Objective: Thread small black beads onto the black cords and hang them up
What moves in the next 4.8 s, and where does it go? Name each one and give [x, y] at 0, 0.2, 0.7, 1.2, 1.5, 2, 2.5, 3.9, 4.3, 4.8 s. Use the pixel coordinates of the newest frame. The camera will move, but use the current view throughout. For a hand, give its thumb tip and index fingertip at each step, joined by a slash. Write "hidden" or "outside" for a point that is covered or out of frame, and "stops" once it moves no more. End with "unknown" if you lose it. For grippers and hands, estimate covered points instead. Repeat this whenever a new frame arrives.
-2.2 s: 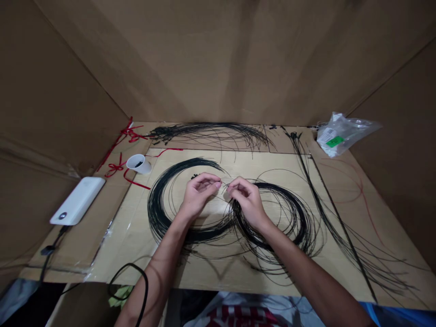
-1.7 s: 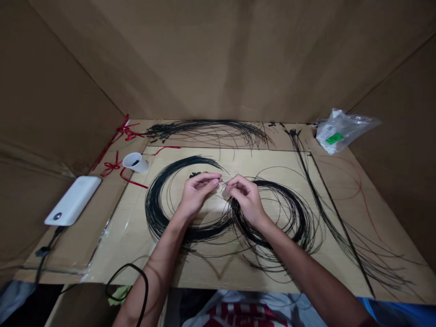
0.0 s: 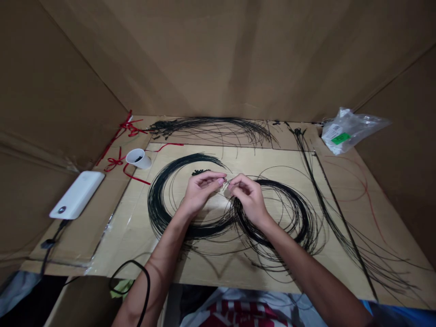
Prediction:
left hand: [225, 182]/[224, 176] [225, 182]/[224, 176] [225, 182]/[224, 177] [225, 183]/[223, 177] [226, 183]/[225, 178] [228, 185]/[226, 178] [228, 186]/[225, 180] [228, 189]/[226, 185] stops

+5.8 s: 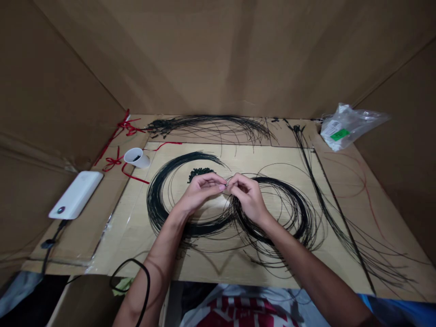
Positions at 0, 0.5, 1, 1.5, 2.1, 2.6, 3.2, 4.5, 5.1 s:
left hand: [226, 188]/[225, 185] [226, 187]/[224, 183] [226, 188]/[225, 184] [225, 186]/[224, 182] [225, 182]/[222, 183] [215, 174]/[211, 175] [218, 177]/[214, 178] [221, 179]/[217, 176] [221, 180]/[219, 175]
right hand: [229, 188]/[230, 194] [229, 189]/[230, 194] [229, 190]/[231, 195] [228, 187]/[229, 192] [223, 185]/[224, 187] [226, 187]/[226, 190] [225, 185]/[224, 186] [230, 185]/[230, 190] [230, 185]/[231, 191]

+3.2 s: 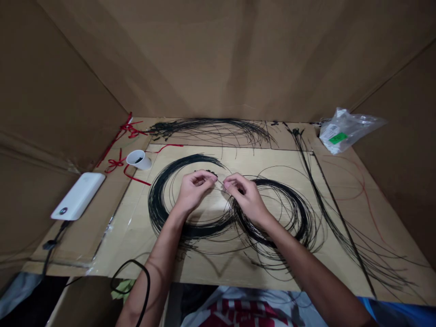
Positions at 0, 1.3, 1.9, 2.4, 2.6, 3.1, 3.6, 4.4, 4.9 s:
small black bead: [216, 181] [221, 180] [221, 179] [222, 179] stops
left hand: [219, 179]/[215, 180] [222, 181]/[218, 177] [222, 182]/[220, 177] [223, 182]/[220, 177] stops
right hand: [226, 187]/[224, 188] [231, 187]/[231, 192] stops

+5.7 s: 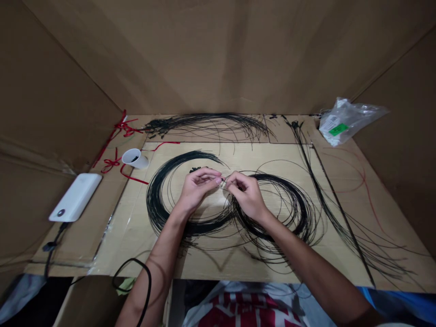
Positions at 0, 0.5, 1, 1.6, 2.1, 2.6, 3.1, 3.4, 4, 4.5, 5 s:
left hand: [223, 182]/[219, 175] [223, 183]/[220, 173] [217, 176]/[213, 169] [206, 171]/[203, 166] [214, 175]/[213, 172] [210, 177]/[212, 179] [211, 175]/[214, 175] [220, 175]/[215, 169] stops

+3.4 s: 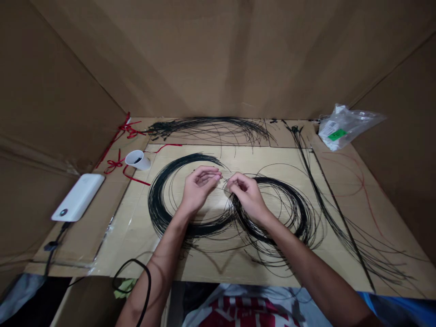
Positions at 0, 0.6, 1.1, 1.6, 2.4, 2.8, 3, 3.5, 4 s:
left hand: [221, 178]/[217, 171] [221, 178]/[217, 173] [221, 179]/[218, 174] [222, 179]/[218, 174] [224, 182]/[221, 175] [224, 183]/[222, 173] [224, 182]/[222, 173] [217, 176]/[212, 167] [213, 174]/[208, 166]

